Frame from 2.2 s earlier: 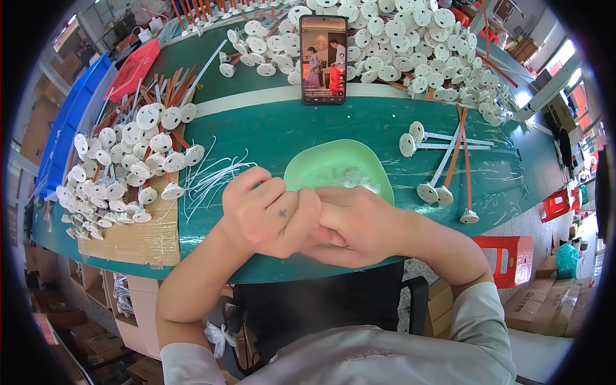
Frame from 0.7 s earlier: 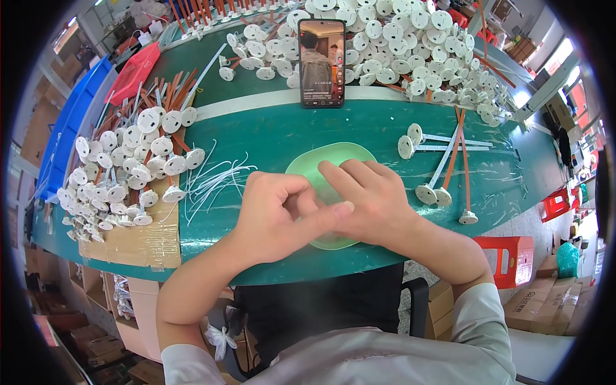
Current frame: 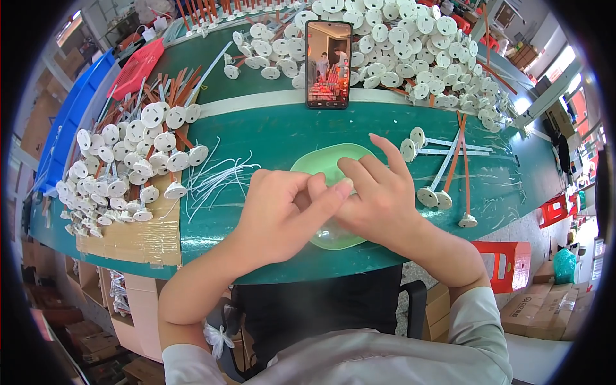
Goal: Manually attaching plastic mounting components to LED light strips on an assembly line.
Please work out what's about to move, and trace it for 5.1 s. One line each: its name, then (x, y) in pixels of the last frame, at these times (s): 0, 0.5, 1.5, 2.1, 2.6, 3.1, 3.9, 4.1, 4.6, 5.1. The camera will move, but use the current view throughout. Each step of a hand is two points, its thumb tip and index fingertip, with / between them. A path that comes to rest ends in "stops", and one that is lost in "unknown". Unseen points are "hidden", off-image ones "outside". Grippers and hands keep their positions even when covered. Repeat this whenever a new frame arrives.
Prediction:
left hand: (337, 189)/(307, 217) (346, 194)/(318, 230) (334, 207)/(307, 224) (334, 208)/(315, 220) (338, 224)/(320, 219) (333, 219)/(320, 218) (327, 215)/(320, 207) (330, 220)/(319, 205) (335, 224)/(317, 215) (344, 221)/(321, 231)
right hand: (329, 187)/(334, 188) (332, 189)/(324, 189) (329, 205)/(338, 211) (331, 205)/(342, 212) (330, 203)/(336, 209) (334, 211)/(335, 204) (322, 201)/(321, 196) (315, 209)/(306, 185) (338, 227)/(332, 210) (323, 210)/(326, 204)

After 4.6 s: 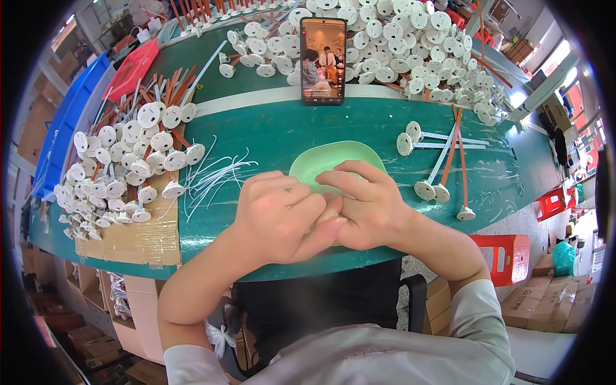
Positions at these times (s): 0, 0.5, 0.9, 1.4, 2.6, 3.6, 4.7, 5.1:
left hand: (333, 217)/(315, 210) (343, 215)/(319, 225) (332, 206)/(327, 201) (330, 207)/(321, 205) (342, 215)/(311, 221) (331, 209)/(320, 210) (340, 210)/(331, 205) (340, 214)/(330, 207)
right hand: (336, 221)/(330, 204) (321, 204)/(324, 198) (319, 203)/(319, 191) (341, 211)/(330, 198) (330, 196)/(321, 177) (327, 198)/(312, 170) (322, 205)/(318, 190) (318, 211)/(324, 202)

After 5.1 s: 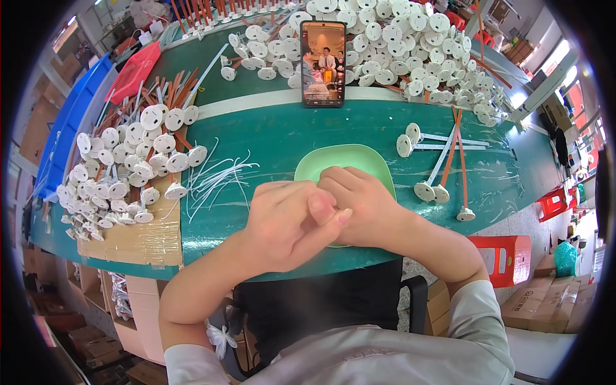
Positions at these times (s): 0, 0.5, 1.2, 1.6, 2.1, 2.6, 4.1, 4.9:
left hand: (340, 214)/(330, 208) (340, 217)/(325, 208) (337, 219)/(326, 200) (332, 212)/(323, 193) (331, 199)/(332, 183) (338, 209)/(336, 182) (333, 207)/(349, 187) (337, 208)/(343, 200)
right hand: (319, 212)/(325, 203) (317, 218)/(325, 205) (323, 217)/(310, 201) (324, 216)/(317, 194) (318, 218)/(320, 199) (323, 216)/(318, 196) (324, 211)/(318, 193) (315, 222)/(315, 209)

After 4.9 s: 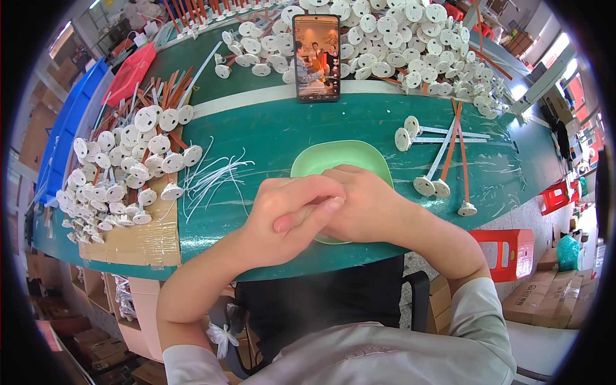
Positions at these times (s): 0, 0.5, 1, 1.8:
left hand: (333, 205)/(339, 197) (334, 210)/(329, 204) (338, 219)/(328, 201) (304, 170)/(293, 154)
right hand: (312, 219)/(311, 206) (314, 220)/(314, 205) (314, 218)/(284, 214) outside

